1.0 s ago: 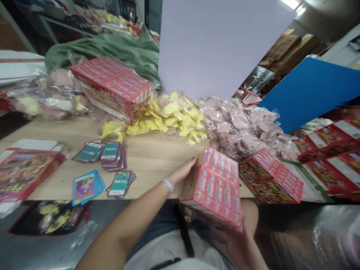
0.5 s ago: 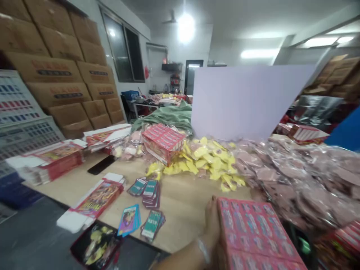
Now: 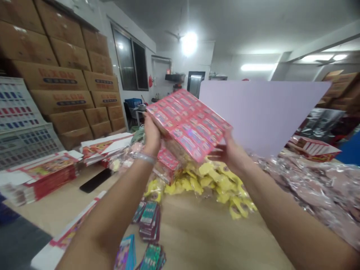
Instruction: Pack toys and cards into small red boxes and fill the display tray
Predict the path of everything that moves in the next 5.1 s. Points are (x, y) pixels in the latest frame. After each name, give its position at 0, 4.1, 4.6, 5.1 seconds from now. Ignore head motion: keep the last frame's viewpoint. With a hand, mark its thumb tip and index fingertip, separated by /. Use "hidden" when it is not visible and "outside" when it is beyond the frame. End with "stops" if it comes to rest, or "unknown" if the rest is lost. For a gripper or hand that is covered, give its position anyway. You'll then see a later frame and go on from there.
red display tray of small boxes: (187, 126) (210, 149) stops
left hand: (141, 110)/(154, 109) outside outside outside/(228, 269)
right hand: (229, 132)/(213, 139) (239, 232)/(245, 239) (232, 218)/(235, 224) (233, 227)/(232, 230)

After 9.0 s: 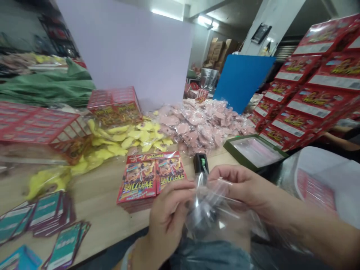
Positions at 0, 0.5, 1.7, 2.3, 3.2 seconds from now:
clear plastic bag: (217, 221) (166, 198) (158, 197) (134, 252) (171, 257)
left hand: (187, 202)/(200, 199) (155, 166)/(154, 176) (133, 159)/(135, 166) (130, 254)/(136, 240) (165, 219)/(171, 215)
right hand: (208, 185)/(212, 190) (204, 161)/(210, 171) (181, 208)/(190, 214) (166, 256)/(163, 236) (173, 216)/(181, 225)

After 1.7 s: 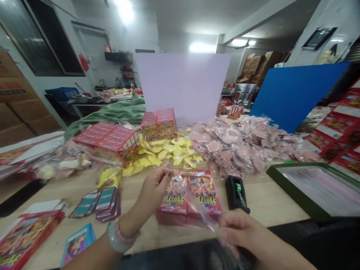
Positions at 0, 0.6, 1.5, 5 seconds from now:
clear plastic bag: (194, 218) (163, 269) outside (188, 201)
left hand: (174, 174)/(174, 180) (161, 268)/(167, 255) (203, 244)/(207, 242) (174, 182)/(172, 182)
right hand: (219, 238)/(228, 249) outside/(190, 265) (209, 244)/(217, 258) (213, 184)/(213, 184)

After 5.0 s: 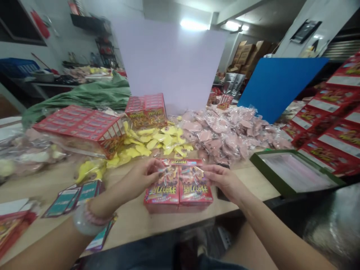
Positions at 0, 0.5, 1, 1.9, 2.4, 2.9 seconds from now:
clear plastic bag: (181, 191) (184, 197) (182, 212) (178, 171) (178, 168) (178, 166)
right hand: (206, 174)/(205, 173) (214, 180)/(216, 186) (228, 180)/(227, 190) (199, 157)/(202, 161) (199, 156)/(202, 162) (198, 154)/(203, 161)

